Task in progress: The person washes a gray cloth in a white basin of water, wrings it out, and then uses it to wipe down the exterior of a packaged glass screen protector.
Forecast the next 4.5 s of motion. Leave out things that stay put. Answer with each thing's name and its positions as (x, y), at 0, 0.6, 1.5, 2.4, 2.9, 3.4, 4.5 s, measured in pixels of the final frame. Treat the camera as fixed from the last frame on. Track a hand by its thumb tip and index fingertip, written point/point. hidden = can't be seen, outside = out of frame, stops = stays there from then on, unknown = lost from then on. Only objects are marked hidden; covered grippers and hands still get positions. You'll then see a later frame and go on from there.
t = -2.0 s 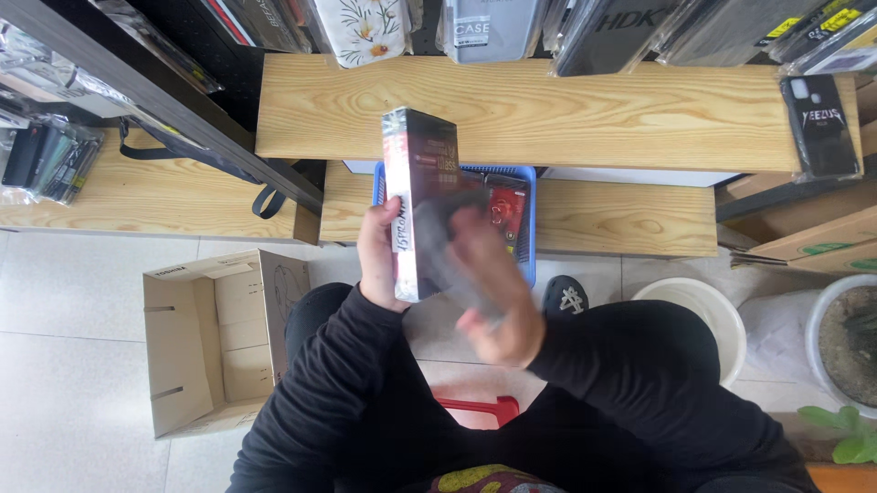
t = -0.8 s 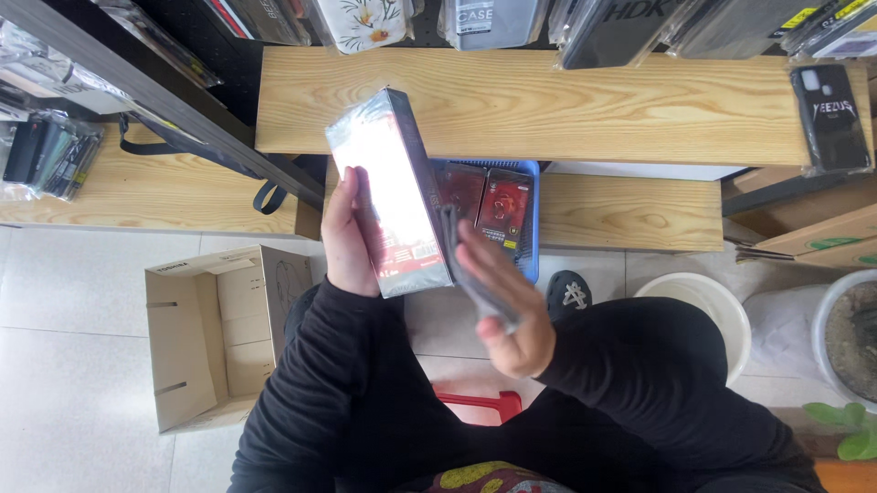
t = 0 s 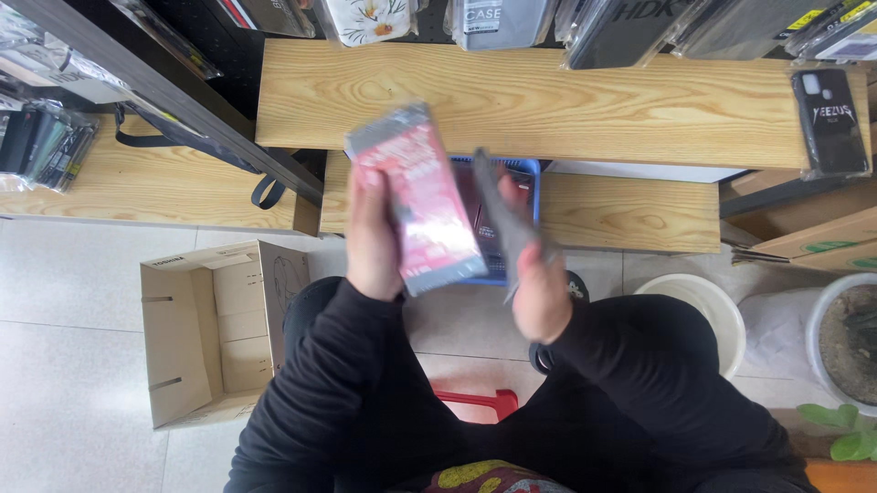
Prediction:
red and black screen protector pack: (415, 200) (482, 248) (464, 219) (418, 216) (443, 190) (440, 208) (486, 252)
gray cloth: (507, 222) (531, 195) (455, 250) (506, 244) (515, 258) (448, 276) (521, 258)
left hand: (381, 170)/(380, 141) (450, 213)/(448, 166) (417, 184)/(482, 201) (393, 180)/(404, 158) (410, 183)/(408, 167) (381, 188)/(428, 163) (489, 297)/(504, 214)
right hand: (529, 249)/(493, 180) (547, 239)/(532, 155) (435, 321)/(407, 266) (556, 228)/(495, 190) (559, 224)/(529, 204) (423, 344)/(400, 285) (562, 347)/(495, 268)

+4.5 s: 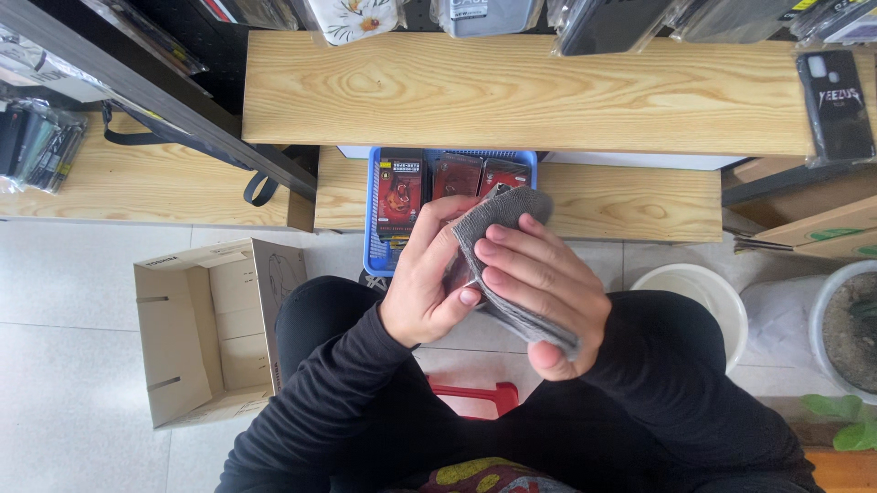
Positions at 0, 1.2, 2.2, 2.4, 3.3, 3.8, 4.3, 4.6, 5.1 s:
red and black screen protector pack: (473, 253) (488, 239) (451, 225) (457, 239) (353, 182) (371, 195) (398, 197) (397, 139) (412, 162)
gray cloth: (507, 260) (589, 223) (488, 240) (495, 227) (507, 208) (439, 230) (498, 180) (509, 215) (514, 237)
left hand: (476, 301)/(491, 212) (514, 302)/(476, 195) (487, 251)/(443, 187) (492, 259)/(460, 196) (266, 165)/(309, 134) (303, 184)/(330, 150) (307, 199)/(335, 142) (324, 176)/(348, 104) (354, 198)/(368, 128)
right hand: (550, 354)/(481, 270) (653, 249)/(590, 166) (507, 279)/(476, 212) (505, 253)/(481, 191) (517, 241)/(498, 209) (423, 299)/(429, 221) (524, 195)/(499, 157) (560, 184)/(500, 140) (566, 178)/(496, 148)

